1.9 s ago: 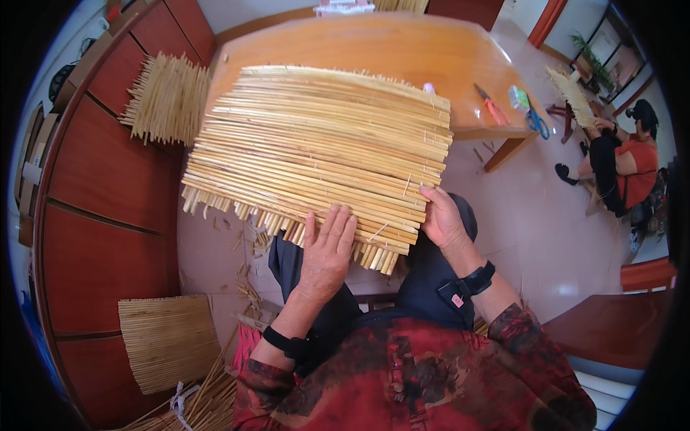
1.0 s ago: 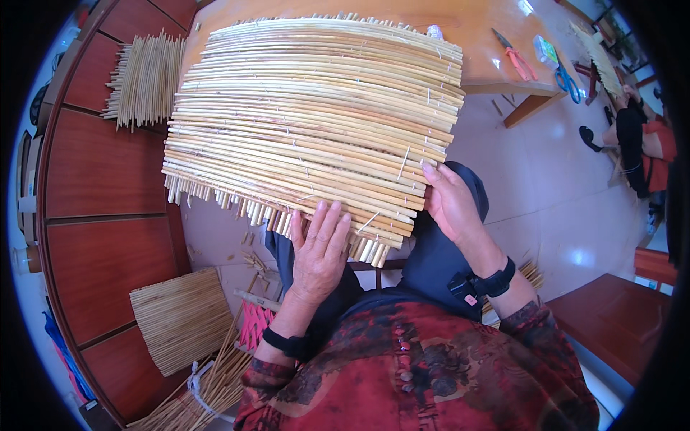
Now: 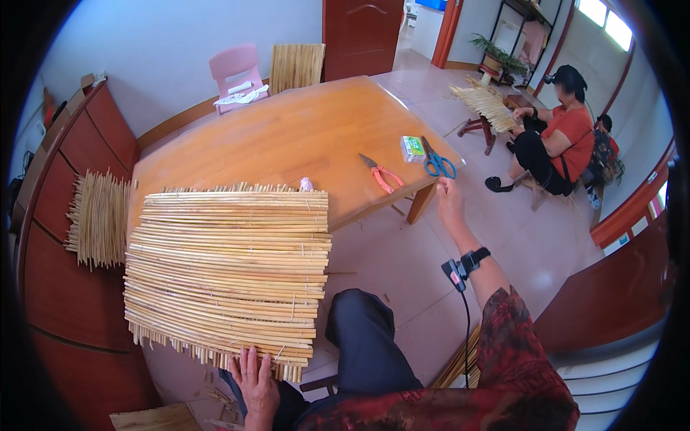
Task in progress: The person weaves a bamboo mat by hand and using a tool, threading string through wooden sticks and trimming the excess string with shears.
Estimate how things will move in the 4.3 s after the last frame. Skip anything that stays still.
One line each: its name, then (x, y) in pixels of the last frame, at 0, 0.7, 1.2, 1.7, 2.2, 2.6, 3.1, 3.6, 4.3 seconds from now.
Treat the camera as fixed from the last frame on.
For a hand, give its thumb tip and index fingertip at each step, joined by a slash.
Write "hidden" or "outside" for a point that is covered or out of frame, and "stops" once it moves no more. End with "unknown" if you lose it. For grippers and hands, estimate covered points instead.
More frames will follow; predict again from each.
orange-handled pliers: (379, 172) (378, 175) (396, 330) (371, 295) (367, 273) (367, 288) (353, 378) (329, 377) (320, 373)
left hand: (265, 374)/(267, 357) (285, 362)/(279, 345) (241, 382)/(236, 374) (283, 424)/(286, 425) (280, 416)/(283, 418) (263, 402)/(266, 403) (295, 407)/(300, 401) (341, 385)/(349, 385) (341, 383)/(347, 385)
right hand: (440, 183)/(441, 178) (386, 179)/(385, 178) (409, 320)/(397, 308) (396, 290)/(385, 283) (386, 274)/(376, 274) (382, 286)/(373, 278) (361, 372)/(354, 355) (346, 382)/(339, 362) (343, 388)/(333, 359)

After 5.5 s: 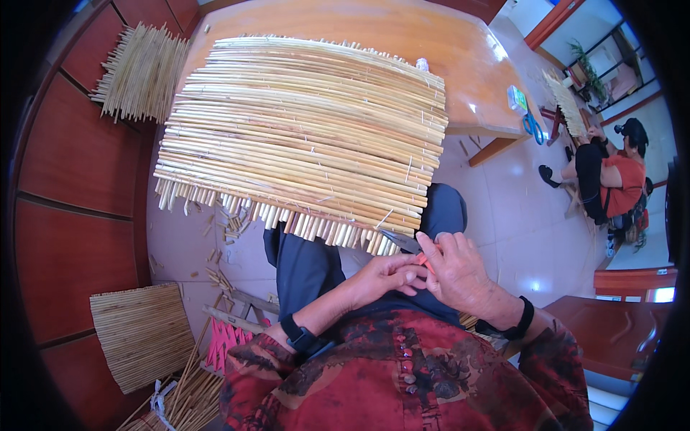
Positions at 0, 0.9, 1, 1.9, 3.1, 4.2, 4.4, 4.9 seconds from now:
orange-handled pliers: (415, 252) (421, 254) (430, 260) (418, 243) (443, 198) (415, 234) (418, 248) (453, 196)
white string with needle: (385, 219) (385, 224) (392, 229) (380, 219) (383, 225) (381, 218) (381, 231) (367, 214)
left hand: (411, 273)/(421, 268) (363, 247)/(365, 206) (362, 243)/(365, 204) unknown
right hand: (431, 271)/(423, 235) (428, 255)/(425, 237) (435, 250)/(437, 226) (432, 246)/(422, 227) (450, 203)/(451, 185) (427, 235)/(425, 223) (429, 238)/(429, 228) (459, 205)/(464, 188)

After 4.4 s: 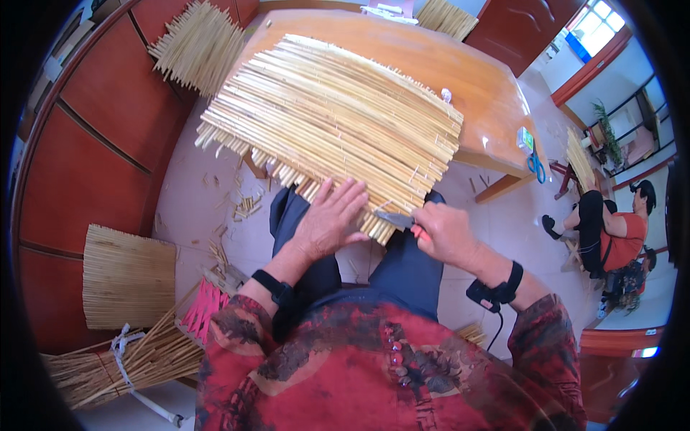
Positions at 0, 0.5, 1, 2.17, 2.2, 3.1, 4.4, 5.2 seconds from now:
orange-handled pliers: (410, 225) (444, 174) (438, 186) (482, 130) stops
white string with needle: (379, 208) (371, 182) (392, 182) (352, 203) (353, 202) (345, 205) stops
left hand: (365, 232)/(365, 189) (363, 218)/(363, 187) (385, 189)/(389, 170) (329, 212)/(328, 205) (330, 211)/(329, 204) (324, 217)/(326, 212) stops
right hand: (421, 227)/(422, 216) (450, 193)/(456, 178) (437, 205)/(439, 190) (479, 137)/(487, 133) (480, 137)/(487, 132) (418, 229)/(417, 221) stops

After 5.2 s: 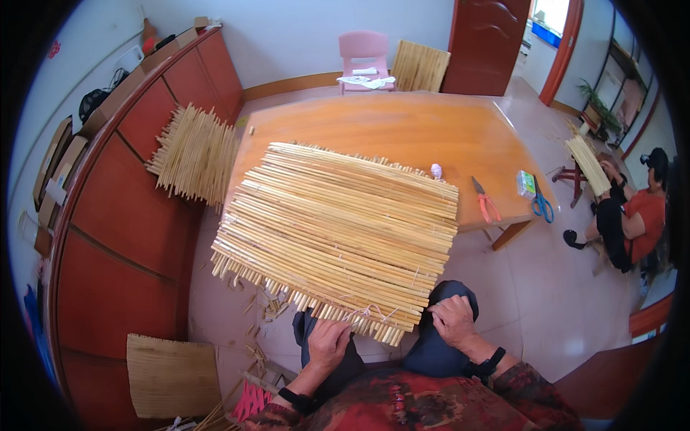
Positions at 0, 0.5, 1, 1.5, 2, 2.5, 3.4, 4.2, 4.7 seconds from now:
white string with needle: (363, 314) (369, 311) (368, 311) (378, 324) (382, 321) (419, 336) (396, 320) (388, 298) (446, 255)
left hand: (349, 329)/(347, 326) (354, 328)/(351, 324) (354, 336)/(352, 327) (392, 349)/(396, 346) (395, 346)/(397, 351) (388, 351)/(387, 346) (370, 319)/(375, 313) (363, 292)/(364, 276) (378, 328)/(377, 301)
right hand: (435, 316)/(434, 314) (438, 314)/(436, 311) (443, 313)/(440, 309) (405, 348)/(402, 338) (399, 343)/(398, 338) (466, 284)/(455, 293) (421, 308)/(419, 305) (393, 312)/(389, 311) (540, 196)/(525, 198)

